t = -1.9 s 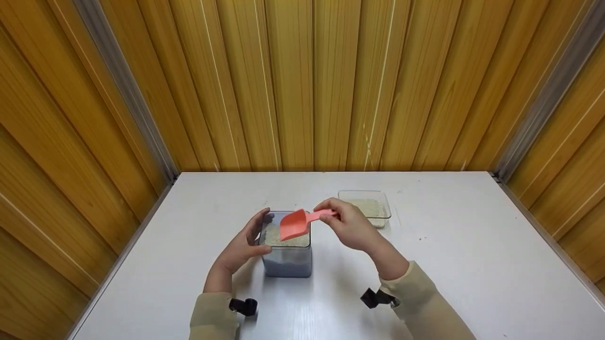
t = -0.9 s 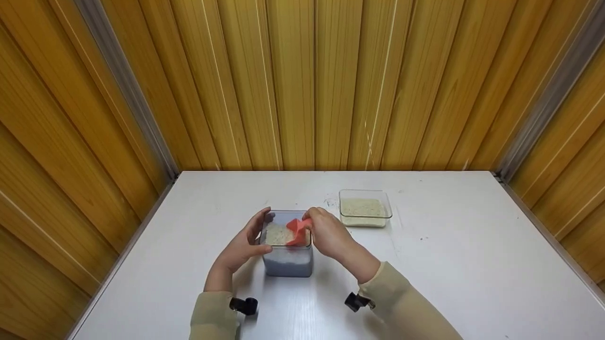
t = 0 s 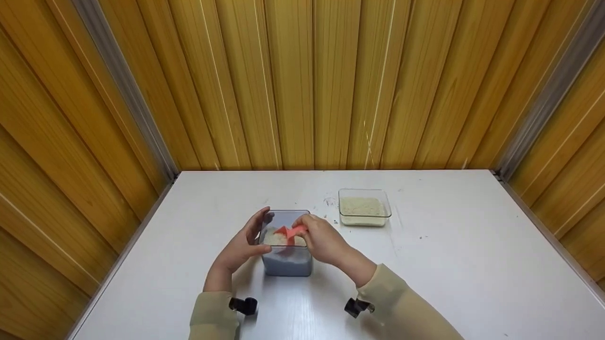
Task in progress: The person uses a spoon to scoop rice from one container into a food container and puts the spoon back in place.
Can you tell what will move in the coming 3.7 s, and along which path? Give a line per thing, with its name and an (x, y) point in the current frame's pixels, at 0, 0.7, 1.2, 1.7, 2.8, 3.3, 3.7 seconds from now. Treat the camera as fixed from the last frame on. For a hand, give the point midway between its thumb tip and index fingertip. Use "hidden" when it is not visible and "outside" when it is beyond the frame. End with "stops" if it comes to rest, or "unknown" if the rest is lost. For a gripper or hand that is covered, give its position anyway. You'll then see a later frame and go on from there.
pink plastic scoop: (288, 233) (287, 233) (290, 232) (292, 229) (296, 224) stops
right hand: (301, 234) (301, 232) (308, 230) (313, 228) (319, 226) stops

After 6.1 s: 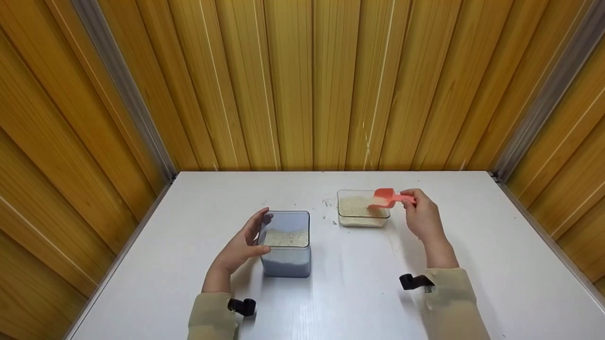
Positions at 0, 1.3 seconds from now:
pink plastic scoop: (389, 197) (386, 185)

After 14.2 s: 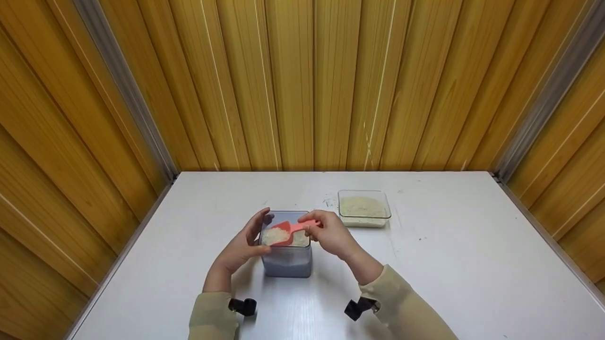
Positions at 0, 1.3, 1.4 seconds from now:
pink plastic scoop: (287, 230) (300, 224) (302, 223)
right hand: (306, 228) (324, 225) (327, 224)

